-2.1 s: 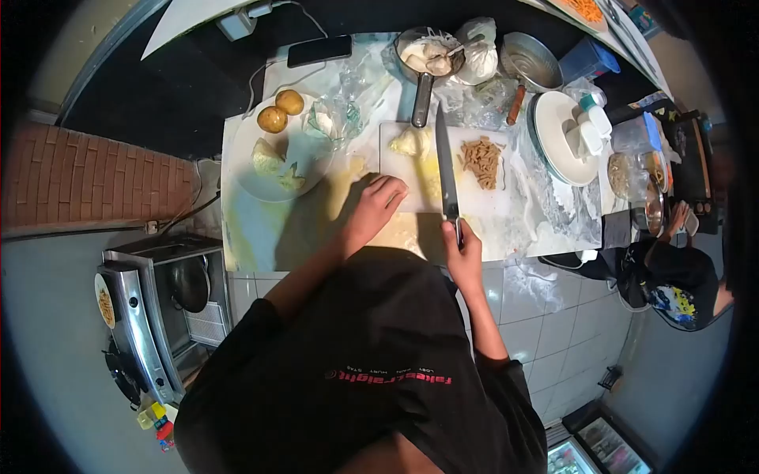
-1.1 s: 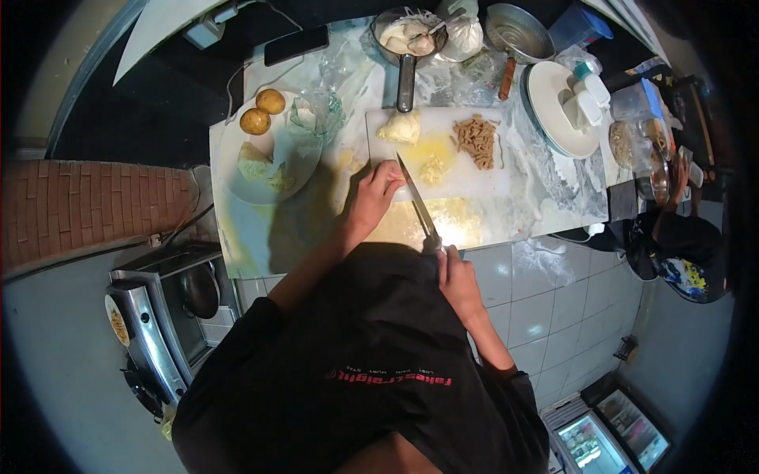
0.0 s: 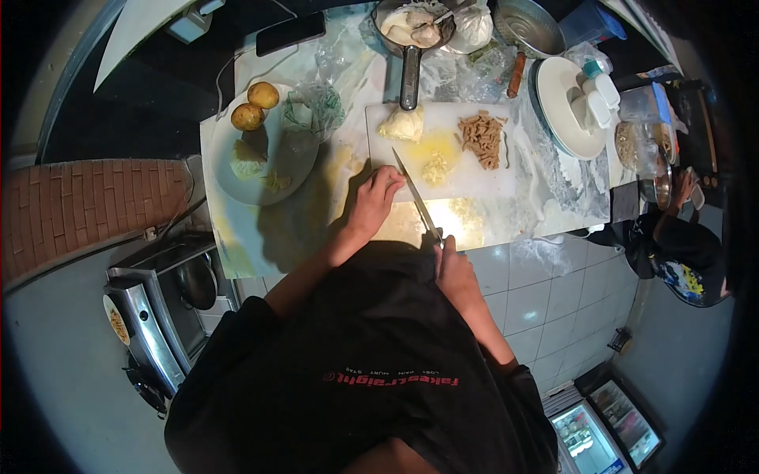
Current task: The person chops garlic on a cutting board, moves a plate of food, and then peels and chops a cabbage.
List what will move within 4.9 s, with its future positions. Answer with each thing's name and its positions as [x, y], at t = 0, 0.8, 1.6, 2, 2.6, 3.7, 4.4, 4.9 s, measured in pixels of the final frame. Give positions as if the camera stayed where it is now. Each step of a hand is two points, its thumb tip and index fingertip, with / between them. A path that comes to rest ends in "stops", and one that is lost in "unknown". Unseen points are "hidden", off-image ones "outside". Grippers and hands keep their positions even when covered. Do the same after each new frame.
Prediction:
long kitchen knife: [419, 204] [419, 207] [417, 198] [428, 197] [418, 197] [462, 200] [456, 205] [447, 204]
left hand: [399, 181]/[394, 177] [397, 182]/[392, 172] [390, 177]/[388, 171] [392, 178]/[386, 163] [391, 176]/[408, 166] [402, 179]/[407, 171] [409, 182]/[399, 155] [403, 177]/[403, 165]
right hand: [436, 248]/[447, 248] [440, 249]/[451, 246] [435, 236]/[446, 233] [447, 244]/[454, 246] [443, 248]/[430, 240] [475, 244]/[468, 262] [469, 249]/[464, 269] [461, 250]/[456, 268]

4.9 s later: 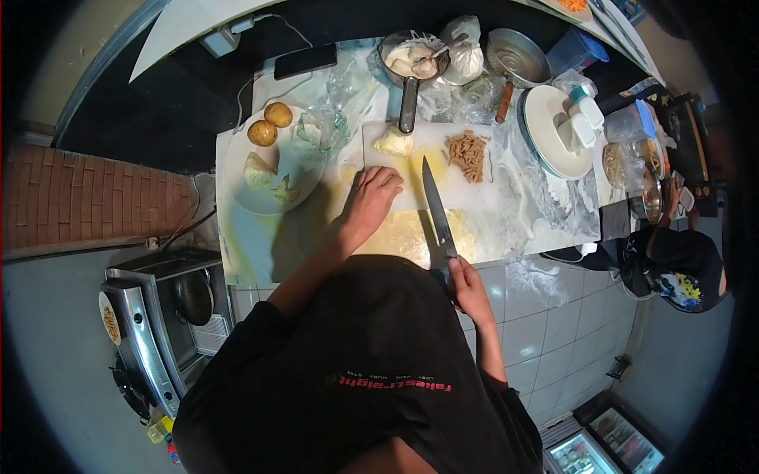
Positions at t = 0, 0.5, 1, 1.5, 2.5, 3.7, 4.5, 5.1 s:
long kitchen knife: [439, 217] [427, 217] [420, 215] [416, 213] [423, 221] [432, 221] [421, 220] [415, 222]
peeled garlic clove: hidden hidden [388, 187] [386, 187] [395, 183] [407, 184] hidden hidden
left hand: [399, 192]/[400, 182] [395, 192]/[398, 189] [395, 188]/[393, 181] [394, 187]/[390, 180] [398, 190]/[397, 176] [407, 188]/[410, 181] [385, 194]/[383, 186] [389, 191]/[389, 188]
right hand: [452, 259]/[448, 278] [442, 259]/[448, 266] [436, 260]/[444, 265] [432, 255]/[443, 257] [437, 265]/[448, 266] [444, 266]/[453, 271] [438, 263]/[447, 267] [430, 265]/[438, 270]

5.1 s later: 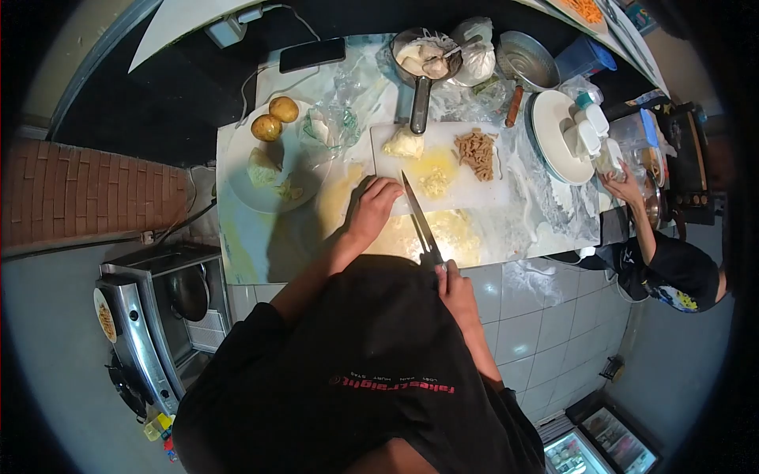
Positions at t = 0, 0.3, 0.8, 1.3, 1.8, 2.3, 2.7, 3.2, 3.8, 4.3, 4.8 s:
right hand: [437, 268]/[444, 272] [438, 267]/[445, 273] [435, 264]/[444, 267] [431, 253]/[442, 255] [442, 262]/[451, 266] [450, 260]/[447, 275] [448, 264]/[451, 267] [439, 257]/[449, 259] [439, 261]/[449, 263] [437, 252]/[448, 254] [442, 260]/[453, 261]

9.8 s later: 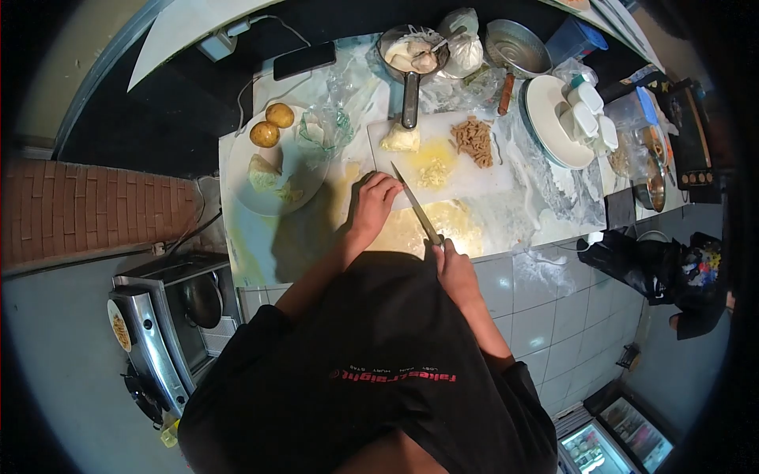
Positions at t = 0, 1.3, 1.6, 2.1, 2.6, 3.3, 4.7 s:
long kitchen knife: [419, 210] [424, 215] [422, 215] [421, 213] [425, 211] [421, 228] [537, 198]
left hand: [399, 188]/[399, 185] [401, 187]/[398, 173] [400, 187]/[396, 175] [400, 188]/[393, 181] [400, 188]/[394, 184] [378, 179]/[375, 170] [393, 197]/[386, 201]
right hand: [436, 248]/[445, 251] [439, 253]/[448, 258] [438, 253]/[448, 258] [435, 251]/[443, 255] [440, 247]/[450, 248] [441, 261]/[448, 261] [533, 229]/[535, 233]

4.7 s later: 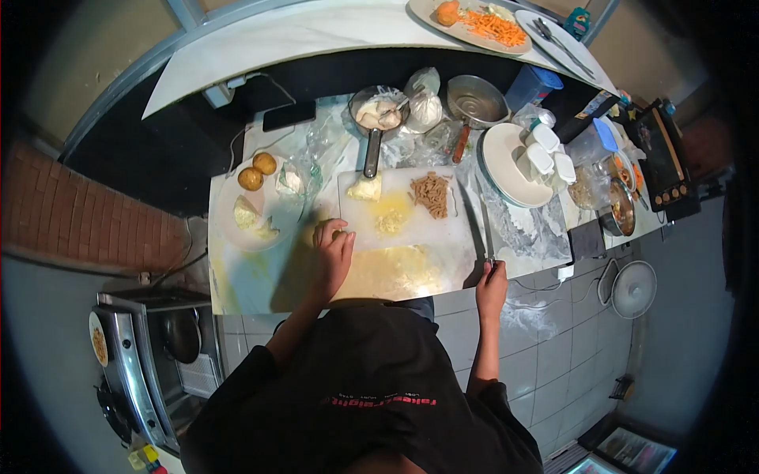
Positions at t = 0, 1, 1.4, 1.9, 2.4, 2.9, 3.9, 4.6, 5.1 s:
long kitchen knife: [487, 233] [485, 234] [481, 242] [497, 217] [496, 255] hidden hidden hidden hidden
white plate of fried sticks: [97, 339] [97, 339] [97, 339] [97, 339] [97, 339] [97, 339] [97, 329] [87, 326] [88, 277]
left hand: [353, 237]/[348, 241] [424, 263]/[407, 252] [389, 312]/[387, 312] [373, 317]/[381, 319] [395, 429]/[397, 394] [199, 425]/[200, 417] [103, 362]/[103, 364] [91, 358]/[90, 356] [81, 316]/[78, 307]
right hand: [488, 265]/[491, 268] [497, 267]/[503, 262] [492, 259]/[492, 251] [506, 240]/[513, 237] [406, 283]/[403, 274] [195, 357]/[195, 355] [96, 307]/[99, 298] [84, 308]/[85, 298] [101, 261]/[106, 246]

